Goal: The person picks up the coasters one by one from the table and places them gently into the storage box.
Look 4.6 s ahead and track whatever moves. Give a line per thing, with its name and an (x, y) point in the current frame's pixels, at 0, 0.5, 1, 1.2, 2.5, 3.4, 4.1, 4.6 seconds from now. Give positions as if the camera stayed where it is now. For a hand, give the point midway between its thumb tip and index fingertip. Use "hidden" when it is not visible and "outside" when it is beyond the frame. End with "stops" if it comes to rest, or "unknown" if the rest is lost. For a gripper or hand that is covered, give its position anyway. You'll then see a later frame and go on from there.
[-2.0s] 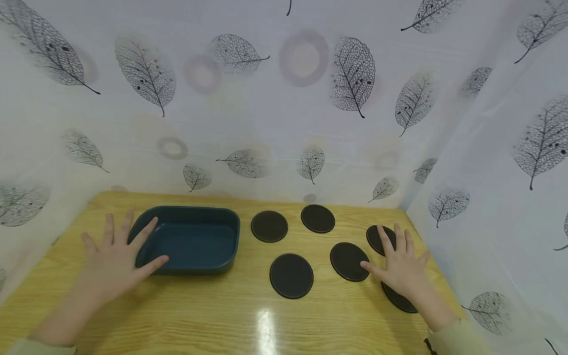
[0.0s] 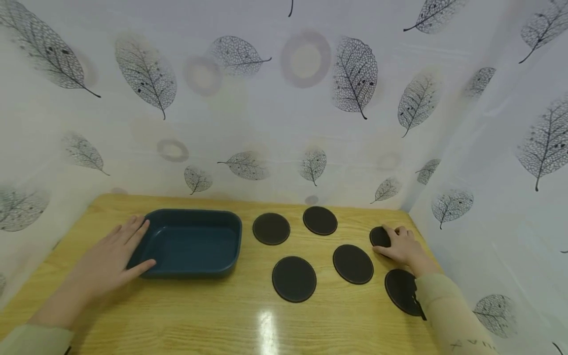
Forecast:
black round coaster: (386, 240) (386, 240) (386, 239) (383, 237) (311, 218) (240, 220) (205, 236) (207, 250)
right hand: (378, 235) (379, 236) (378, 236) (374, 233) (300, 218) (229, 222) (194, 238) (193, 242)

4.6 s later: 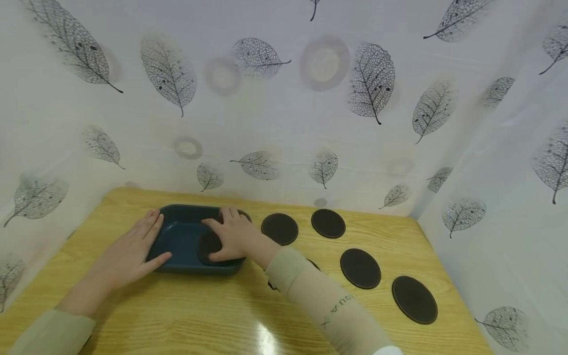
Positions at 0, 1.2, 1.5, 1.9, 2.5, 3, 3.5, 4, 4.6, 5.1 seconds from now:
black round coaster: (328, 224) (328, 224) (328, 224) (328, 224) (327, 222) (326, 222) (327, 223) (325, 221) (305, 217) (277, 219)
right hand: (205, 238) (269, 214) (285, 214) (303, 217) (314, 219) (314, 219) (315, 221) (312, 219) (291, 216) (264, 219)

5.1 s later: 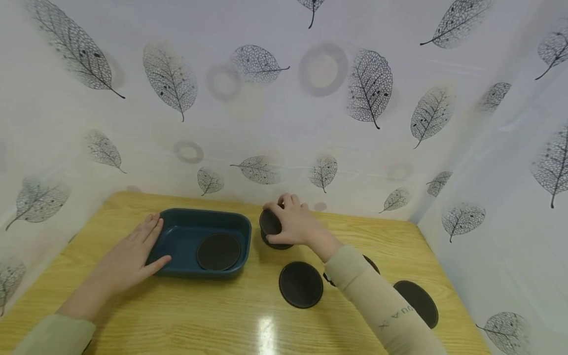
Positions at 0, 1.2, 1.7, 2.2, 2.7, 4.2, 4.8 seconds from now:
black round coaster: (277, 223) (219, 239) (219, 249) stops
right hand: (264, 222) (205, 240) (200, 245) (211, 237) (232, 225) (265, 232) (265, 233)

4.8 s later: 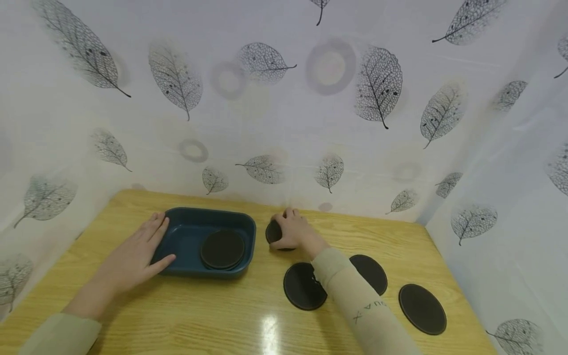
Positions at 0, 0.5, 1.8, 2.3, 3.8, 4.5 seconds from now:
black round coaster: (283, 233) (283, 230) (250, 222) (231, 230) (222, 248) (223, 250)
right hand: (270, 233) (271, 229) (236, 224) (217, 234) (208, 246) (238, 253)

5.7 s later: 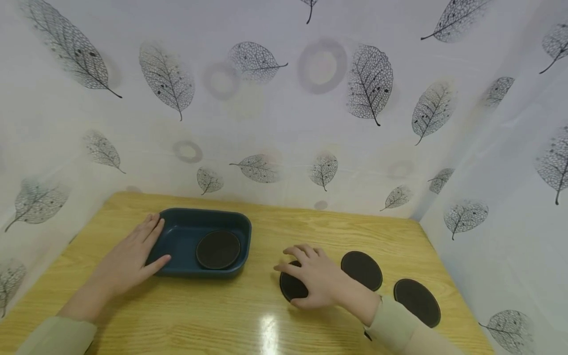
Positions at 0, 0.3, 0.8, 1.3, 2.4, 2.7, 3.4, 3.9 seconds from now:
black round coaster: (302, 283) (301, 284) (301, 284) (300, 283) (268, 240) (253, 231) (221, 226) (214, 236)
right hand: (281, 286) (283, 292) (285, 293) (284, 292) (254, 247) (239, 237) (206, 231) (197, 240)

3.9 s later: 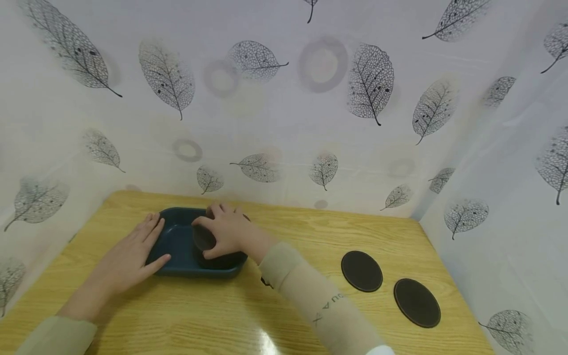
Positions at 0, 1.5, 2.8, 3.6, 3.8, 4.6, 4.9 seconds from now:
right hand: (197, 239) (240, 243) (320, 254) (343, 268) stops

